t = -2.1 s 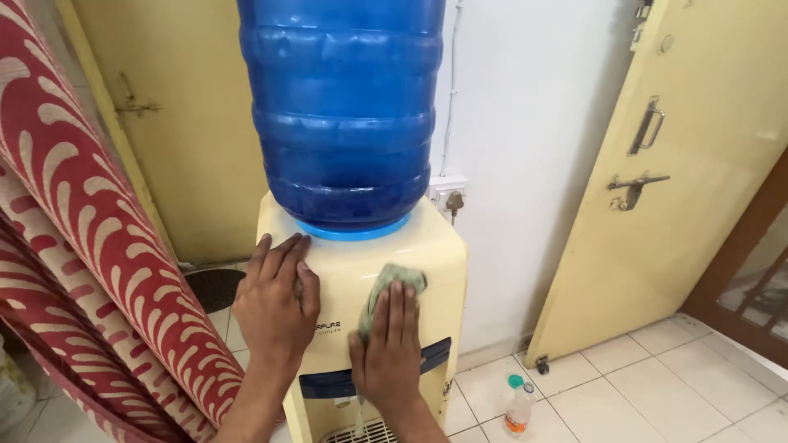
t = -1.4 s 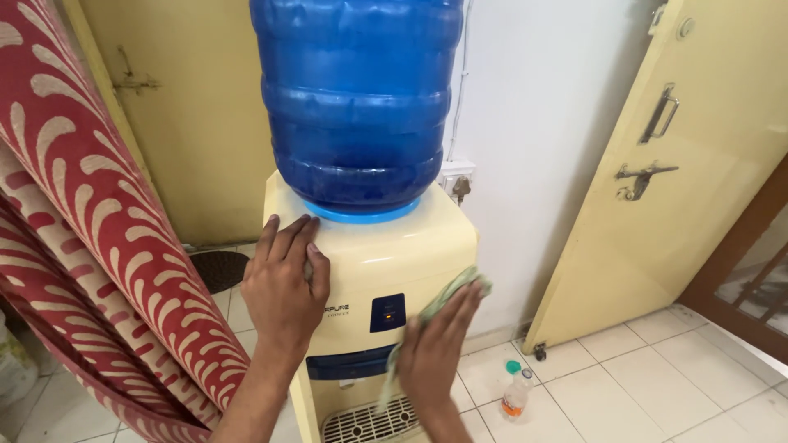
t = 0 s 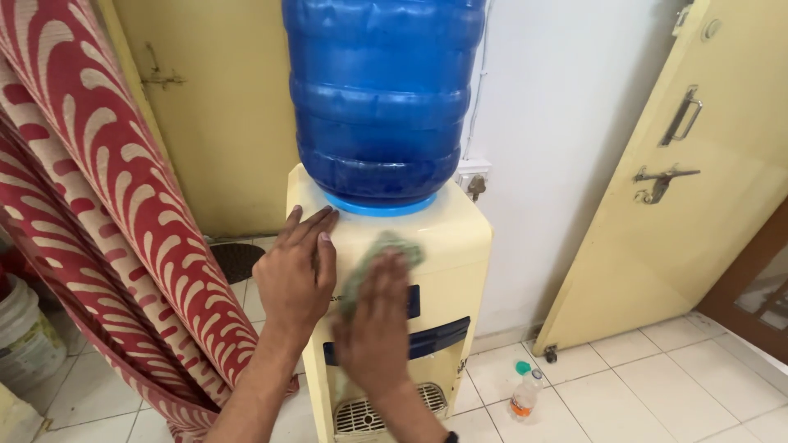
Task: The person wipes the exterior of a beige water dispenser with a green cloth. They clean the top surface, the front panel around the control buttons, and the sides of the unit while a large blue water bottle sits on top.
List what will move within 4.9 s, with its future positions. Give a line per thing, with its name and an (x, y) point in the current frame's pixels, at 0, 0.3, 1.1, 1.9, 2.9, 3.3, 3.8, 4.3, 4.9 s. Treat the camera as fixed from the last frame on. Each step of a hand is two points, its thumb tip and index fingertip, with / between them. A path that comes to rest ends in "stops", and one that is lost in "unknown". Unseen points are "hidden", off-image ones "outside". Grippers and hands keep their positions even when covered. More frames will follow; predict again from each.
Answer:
green checkered cloth: (376, 268) (382, 306) (398, 251) (373, 282) (403, 270) (346, 285) (365, 284) (423, 273) (415, 276)
left hand: (322, 234)/(334, 213) (324, 242)/(334, 216) (427, 257)/(418, 216) (383, 261)/(398, 222) (413, 250)/(414, 211) (341, 242)/(340, 206) (365, 248)/(368, 207) (431, 252)/(437, 212) (422, 254)/(430, 213)
right hand: (335, 311)/(379, 263) (348, 350)/(381, 304) (447, 191)/(463, 188) (433, 179)/(473, 185) (436, 180)/(457, 186) (436, 180)/(459, 188) (438, 180)/(458, 189) (440, 180)/(451, 200) (438, 181)/(454, 192)

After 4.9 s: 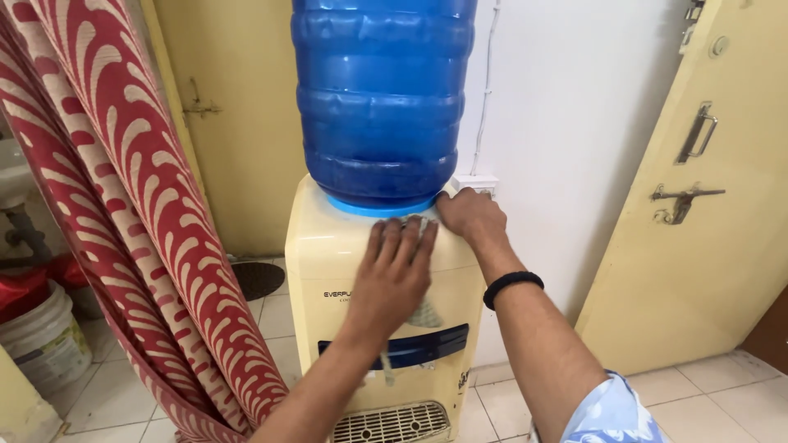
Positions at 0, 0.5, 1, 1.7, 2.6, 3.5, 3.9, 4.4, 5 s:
green checkered cloth: (411, 281) (428, 278) (393, 275) (435, 268) (411, 274) (361, 269) (352, 279) (314, 289) (373, 280)
left hand: (419, 260)/(426, 219) (441, 268)/(441, 229) (395, 247)/(391, 213) (437, 242)/(437, 208) (421, 245)/(423, 212) (426, 249)/(420, 208) (412, 263)/(410, 220) (372, 295)/(362, 247) (435, 290)/(451, 244)

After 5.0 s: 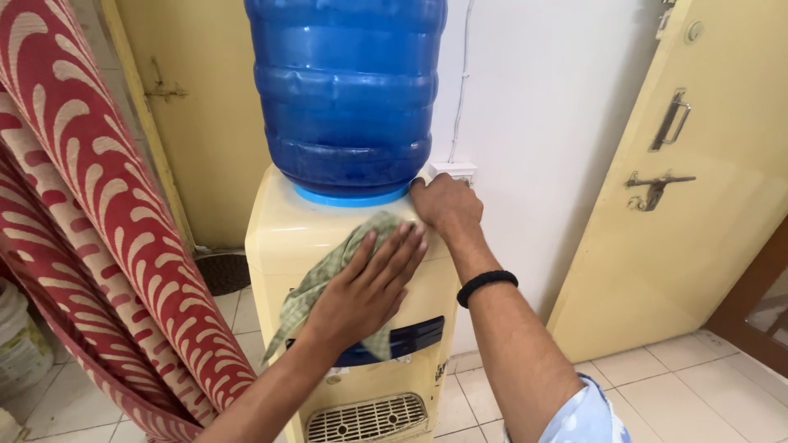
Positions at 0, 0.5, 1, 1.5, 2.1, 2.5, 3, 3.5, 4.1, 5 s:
green checkered cloth: (340, 278) (300, 291) (321, 310) (322, 307) (311, 307) (291, 272) (262, 290) (269, 325) (272, 322) (281, 273)
left hand: (406, 286)/(421, 239) (369, 317)/(387, 269) (376, 364)/(412, 323) (382, 356)/(416, 311) (369, 355)/(400, 309) (349, 310)/(381, 265) (313, 336)/(345, 290) (313, 370)/(341, 323) (321, 374)/(349, 323) (350, 308)/(360, 246)

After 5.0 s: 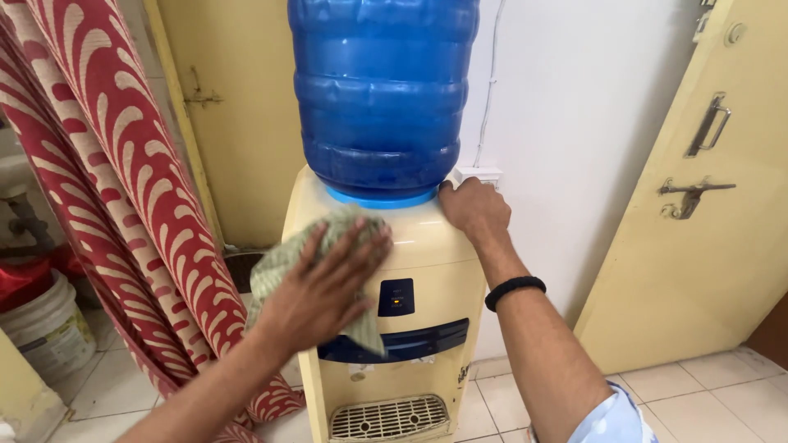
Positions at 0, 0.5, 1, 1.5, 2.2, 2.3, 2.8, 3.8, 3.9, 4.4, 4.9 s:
green checkered cloth: (315, 265) (337, 256) (355, 284) (361, 328) (367, 331) (371, 308) (377, 327) (307, 261) (295, 274) (294, 260) (328, 322)
left hand: (378, 301)/(389, 241) (395, 297)/(414, 237) (401, 334)/(428, 278) (405, 387)/(433, 335) (404, 379)/(431, 327) (406, 358)/(435, 304) (407, 384)/(434, 334) (368, 305)/(384, 248) (365, 315)/(376, 259) (358, 303)/(372, 247) (364, 371)/(383, 315)

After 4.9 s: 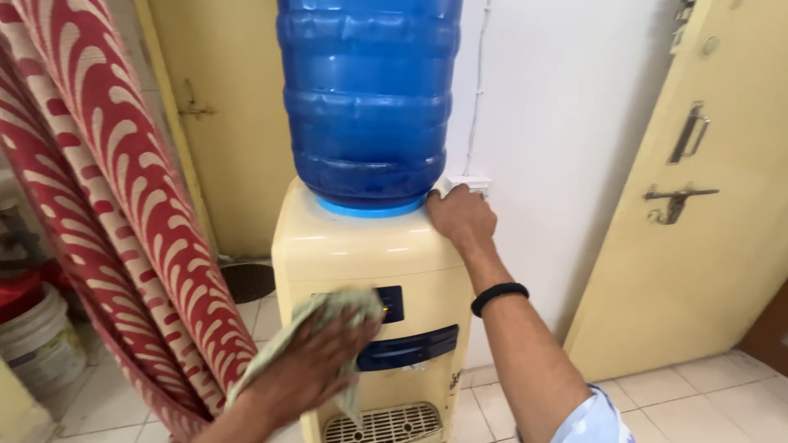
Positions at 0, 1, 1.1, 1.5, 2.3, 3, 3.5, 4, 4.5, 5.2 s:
green checkered cloth: (320, 332) (363, 310) (355, 347) (382, 266) (396, 336) (338, 280) (298, 260) (373, 246) (323, 246) (282, 261)
left hand: (357, 380)/(375, 324) (404, 352)/(417, 289) (395, 395)/(412, 337) (424, 320)/(439, 260) (429, 388)/(454, 330) (392, 323)/(403, 266) (354, 272)/(340, 227) (430, 266)/(431, 213) (372, 255)/(386, 218) (311, 271)/(328, 231)

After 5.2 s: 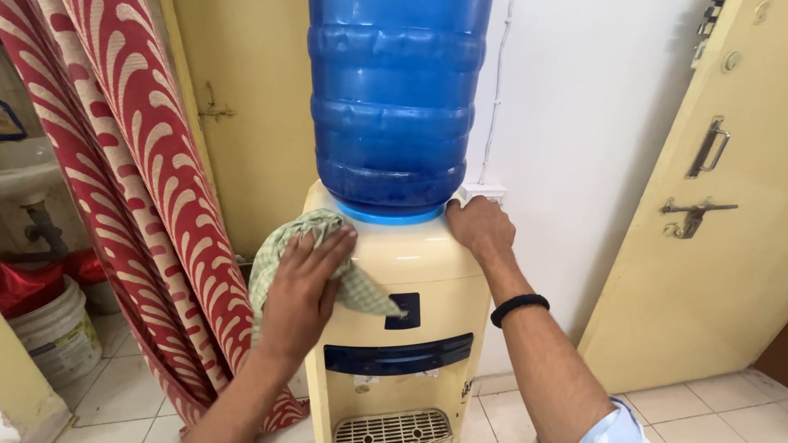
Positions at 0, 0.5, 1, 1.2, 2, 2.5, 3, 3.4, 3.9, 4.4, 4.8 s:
green checkered cloth: (308, 261) (304, 356) (350, 348) (350, 346) (414, 314) (450, 307) (389, 337) (291, 338) (380, 248) (389, 247) (311, 254)
left hand: (335, 272)/(354, 233) (334, 384)/(373, 349) (368, 383)/(409, 346) (367, 379)/(414, 348) (425, 340)/(464, 324) (491, 324)/(501, 304) (404, 357)/(441, 342) (297, 374)/(348, 345) (391, 277)/(430, 243) (417, 280)/(448, 245) (345, 270)/(360, 234)

